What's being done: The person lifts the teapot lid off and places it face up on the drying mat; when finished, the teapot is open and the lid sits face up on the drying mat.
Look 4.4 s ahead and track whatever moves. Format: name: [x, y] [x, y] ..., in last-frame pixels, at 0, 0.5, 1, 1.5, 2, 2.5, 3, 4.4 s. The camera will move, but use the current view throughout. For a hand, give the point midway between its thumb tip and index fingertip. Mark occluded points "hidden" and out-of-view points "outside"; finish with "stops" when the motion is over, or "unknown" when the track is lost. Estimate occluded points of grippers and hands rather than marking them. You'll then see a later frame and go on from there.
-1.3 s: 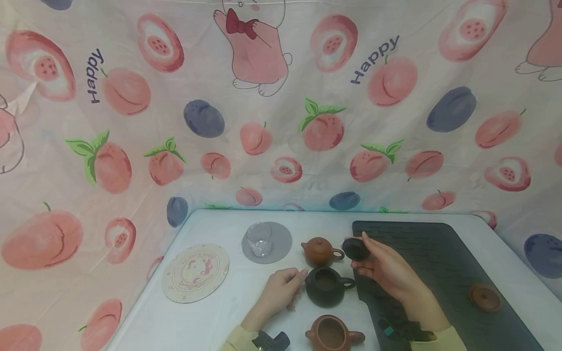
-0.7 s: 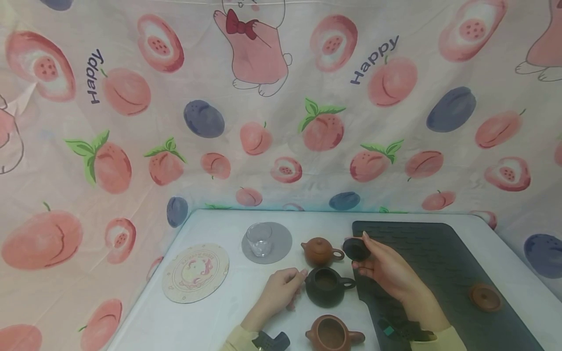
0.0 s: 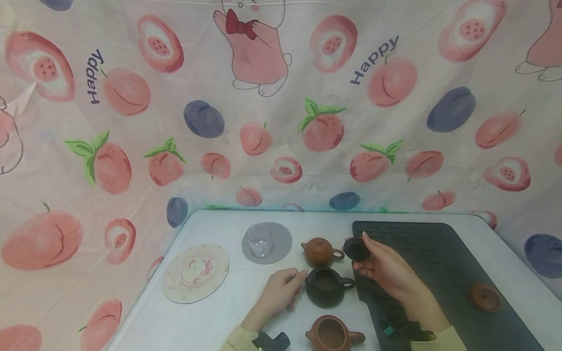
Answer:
black teapot lid: [356, 249] [356, 248] [357, 248] [358, 248] [362, 248] [366, 248] [368, 248] [365, 259]
right hand: [354, 239] [355, 239] [357, 240] [355, 243] [354, 247] [353, 249] [357, 249] [357, 260]

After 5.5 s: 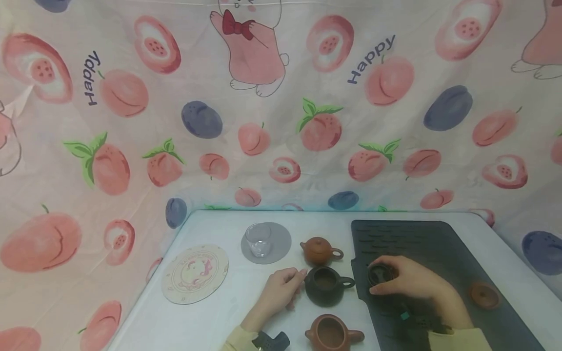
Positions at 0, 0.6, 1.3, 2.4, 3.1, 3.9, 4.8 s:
black teapot lid: [381, 275] [411, 275] [425, 279] [428, 275] hidden hidden [423, 278]
left hand: [304, 279] [304, 278] [304, 278] [304, 278] [304, 278] [303, 267] [304, 243]
right hand: [371, 277] [400, 274] [420, 280] [420, 274] [409, 258] [369, 244] [315, 241]

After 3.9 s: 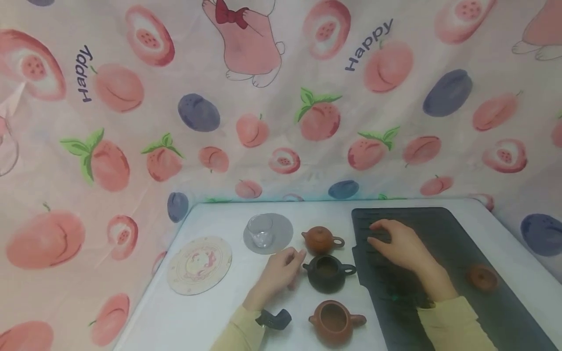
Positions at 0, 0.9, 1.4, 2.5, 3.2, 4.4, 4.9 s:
small brown clay teapot lid: [319, 234] [316, 233] [316, 233] [316, 235] [323, 227] [336, 229] [338, 229]
left hand: [304, 257] [305, 234] stops
right hand: [370, 233] [316, 232] [315, 234] [315, 232] [321, 223] [336, 222] [339, 222]

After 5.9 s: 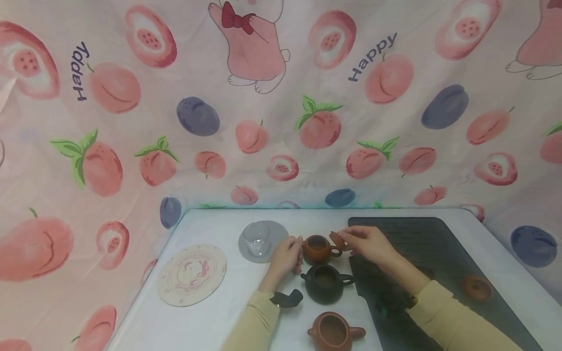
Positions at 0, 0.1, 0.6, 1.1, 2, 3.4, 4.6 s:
small brown clay teapot lid: [338, 240] [338, 241] [341, 244] [346, 247] [349, 248] [353, 248] [356, 249]
right hand: [340, 233] [340, 234] [343, 236] [347, 239] [350, 241] [354, 238] [357, 238]

